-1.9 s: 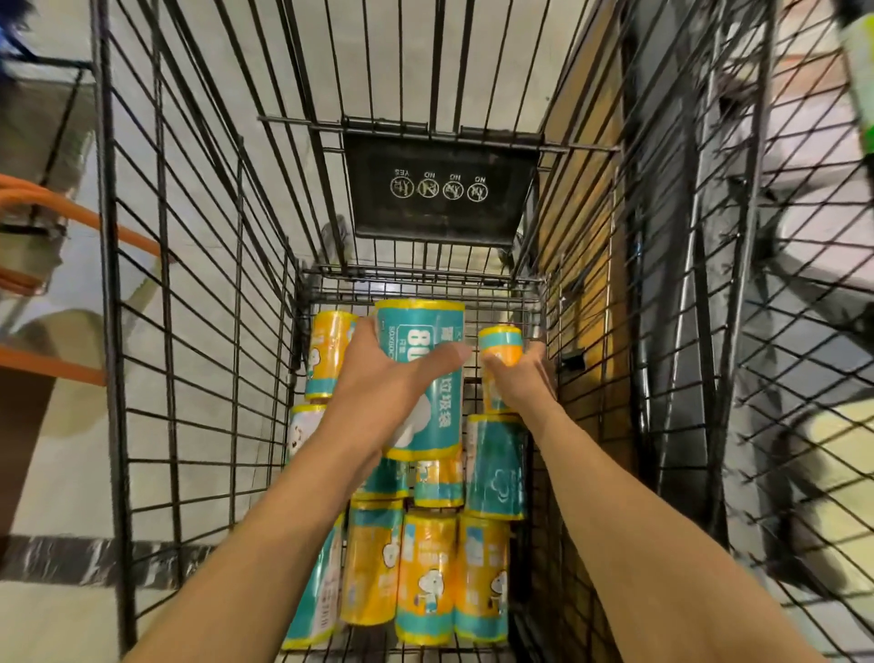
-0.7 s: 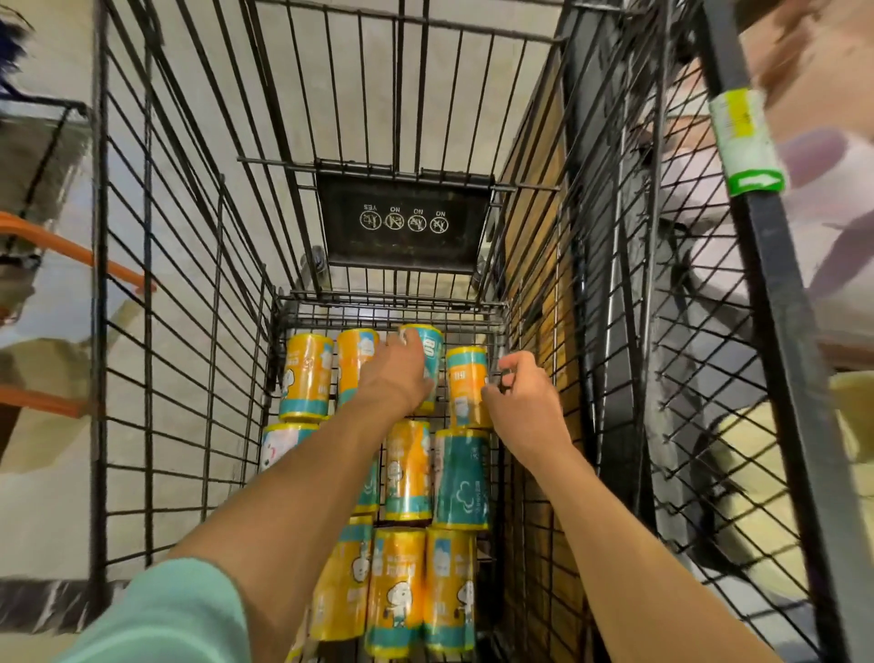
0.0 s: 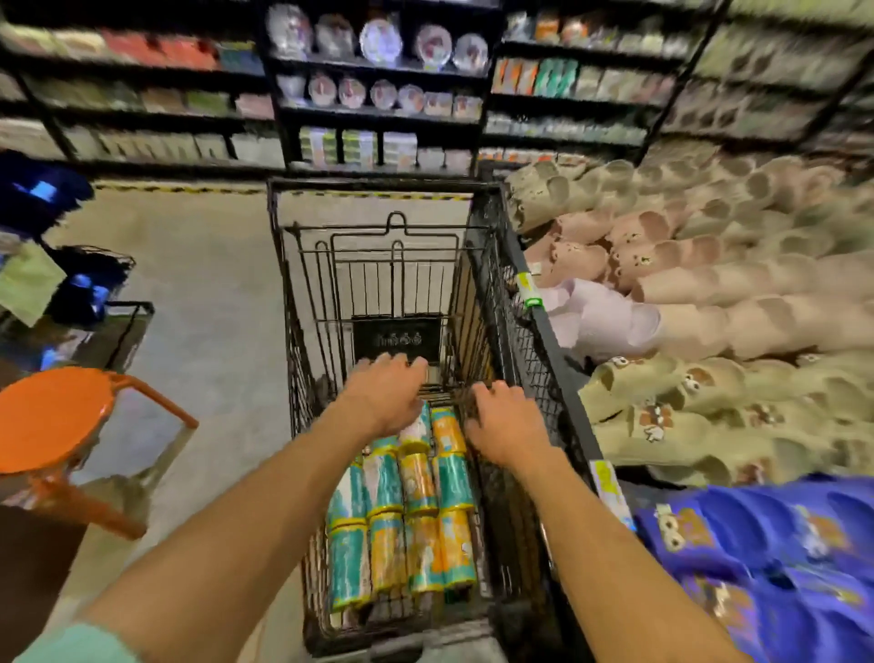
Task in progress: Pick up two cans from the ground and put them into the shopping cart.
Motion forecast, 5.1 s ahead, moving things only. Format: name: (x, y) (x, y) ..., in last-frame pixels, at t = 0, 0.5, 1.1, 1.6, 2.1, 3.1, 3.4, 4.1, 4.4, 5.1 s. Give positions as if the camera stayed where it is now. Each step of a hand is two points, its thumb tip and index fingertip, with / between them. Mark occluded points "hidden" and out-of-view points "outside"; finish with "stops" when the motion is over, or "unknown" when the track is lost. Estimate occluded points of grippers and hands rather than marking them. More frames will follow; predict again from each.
left hand: (421, 399)/(416, 365) outside unknown
right hand: (471, 417)/(478, 392) outside unknown

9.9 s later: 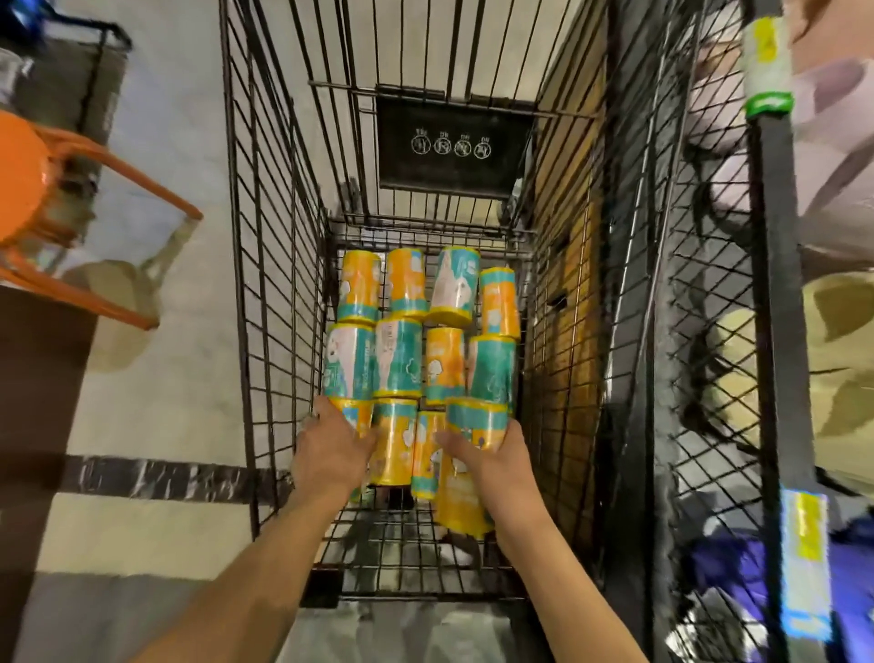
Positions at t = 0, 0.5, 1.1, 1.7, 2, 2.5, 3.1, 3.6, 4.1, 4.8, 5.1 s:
orange can with teal band: (470, 465) (441, 466) (410, 453) (403, 502) (403, 502) hidden hidden hidden hidden hidden hidden
orange can with teal band: (350, 440) (348, 446) (364, 454) (364, 454) (364, 454) hidden hidden hidden hidden hidden hidden
left hand: (381, 425)/(332, 413) (345, 423)/(330, 395) (303, 468)/(342, 407) (317, 466)/(357, 391) (336, 497)/(406, 432) unknown
right hand: (436, 438)/(468, 413) (405, 433)/(445, 419) (412, 456)/(439, 437) (448, 474)/(461, 419) (538, 623)/(589, 544) unknown

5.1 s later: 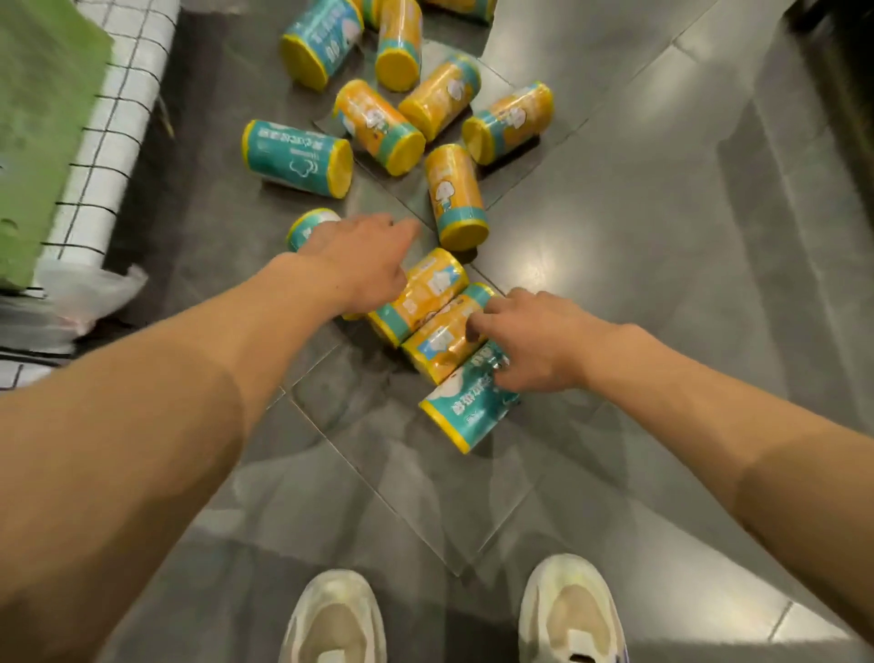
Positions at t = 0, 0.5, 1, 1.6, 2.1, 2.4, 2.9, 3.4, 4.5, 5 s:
teal can with yellow rims: (472, 399) (478, 423) (516, 379) (590, 260) (613, 248) (624, 171) hidden hidden hidden hidden
orange can with teal band: (449, 334) (449, 334) (449, 334) (484, 337) (489, 324) (427, 162) hidden hidden hidden hidden
left hand: (395, 266)/(404, 234) (356, 261)/(367, 226) (412, 292)/(418, 254) (493, 377)/(473, 306) (518, 347)/(482, 290) (477, 163)/(413, 111) unknown
right hand: (494, 372)/(468, 334) (507, 463)/(465, 390) (526, 429)/(511, 354) (560, 296)/(585, 226) (575, 262)/(591, 221) (572, 183)/(605, 143) unknown

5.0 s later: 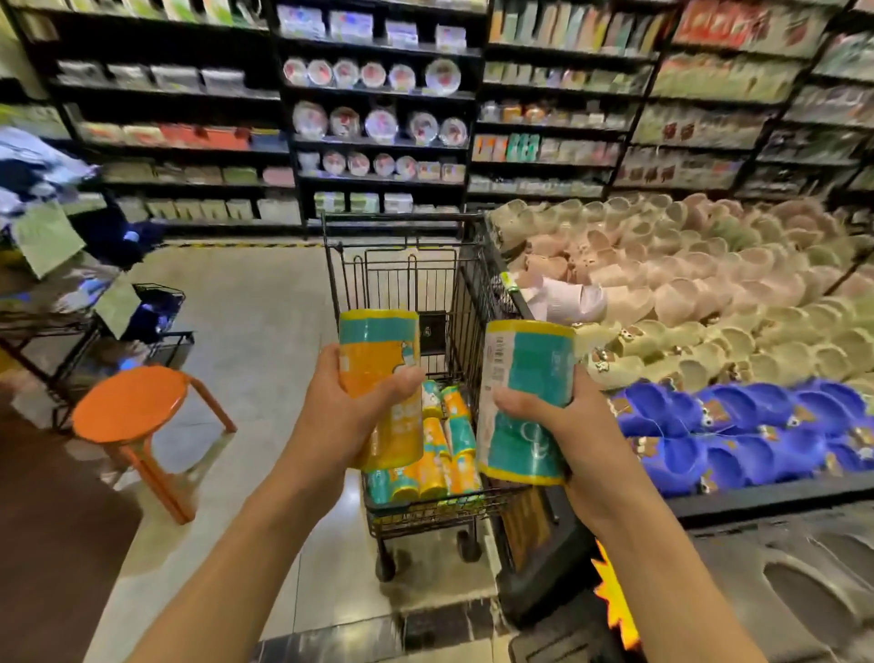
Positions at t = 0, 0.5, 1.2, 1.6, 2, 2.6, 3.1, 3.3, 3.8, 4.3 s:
teal can with yellow rims: (526, 402) (488, 343) (460, 439) (458, 466) stops
orange can with teal band: (381, 390) (409, 323) (421, 370) (424, 399) (442, 418) (483, 423) (481, 430) (484, 434) (484, 454) (485, 418)
left hand: (430, 373)/(381, 343) (433, 310)/(404, 308) (441, 355)/(413, 362) (442, 385)/(416, 388) (459, 405)/(432, 405) (426, 397)/(432, 398) (425, 406)/(429, 403) (424, 408)/(427, 405) (417, 419)/(417, 417) (442, 362)/(438, 355)
right hand: (491, 408)/(512, 359) (465, 347)/(488, 333) (445, 443)/(462, 432) (451, 464)/(469, 454) (466, 420)/(468, 421) (469, 406)/(479, 408) (467, 414)/(480, 415) (468, 417)/(483, 417) (475, 443)/(488, 437) (465, 384)/(470, 381)

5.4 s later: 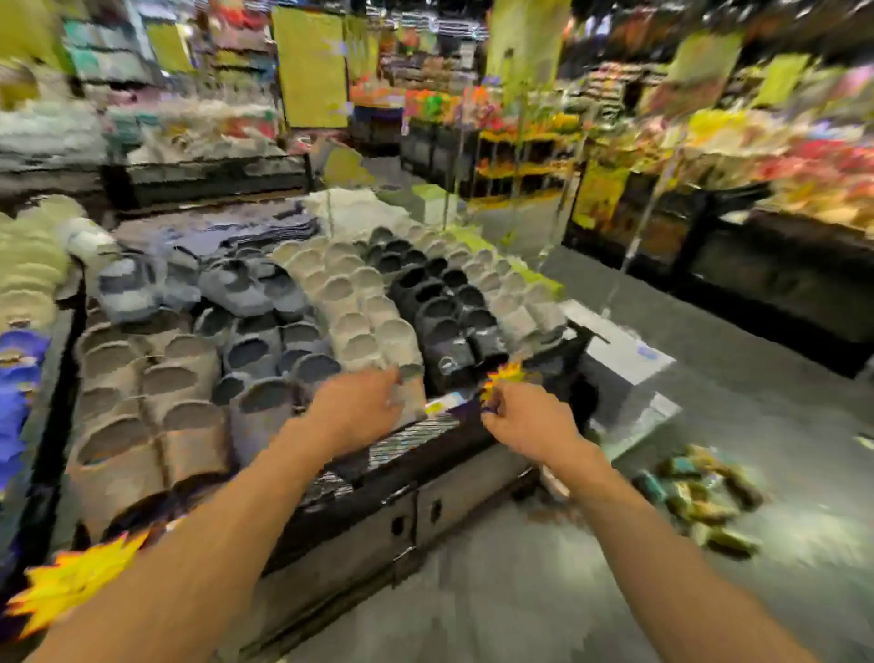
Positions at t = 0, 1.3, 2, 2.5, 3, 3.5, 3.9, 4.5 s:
orange can with teal band: hidden (683, 569) (683, 569) (683, 569) (671, 575) (711, 550) (723, 547) (748, 480)
teal can with yellow rims: hidden (659, 531) (659, 531) (659, 531) (659, 531) (658, 531) (660, 535) (704, 458)
left hand: (399, 399)/(396, 380) (839, 411)/(835, 406) (728, 482)/(726, 477) (670, 520)/(675, 514) (661, 520)/(668, 516) (651, 528)/(675, 528) (660, 542)/(671, 530) (726, 457)/(721, 453)
right hand: (482, 413)/(490, 407) outside (778, 513)/(779, 511) (693, 562)/(692, 549) (674, 586)/(670, 564) (698, 554)/(709, 543) (709, 540)/(724, 536) (735, 470)/(739, 470)

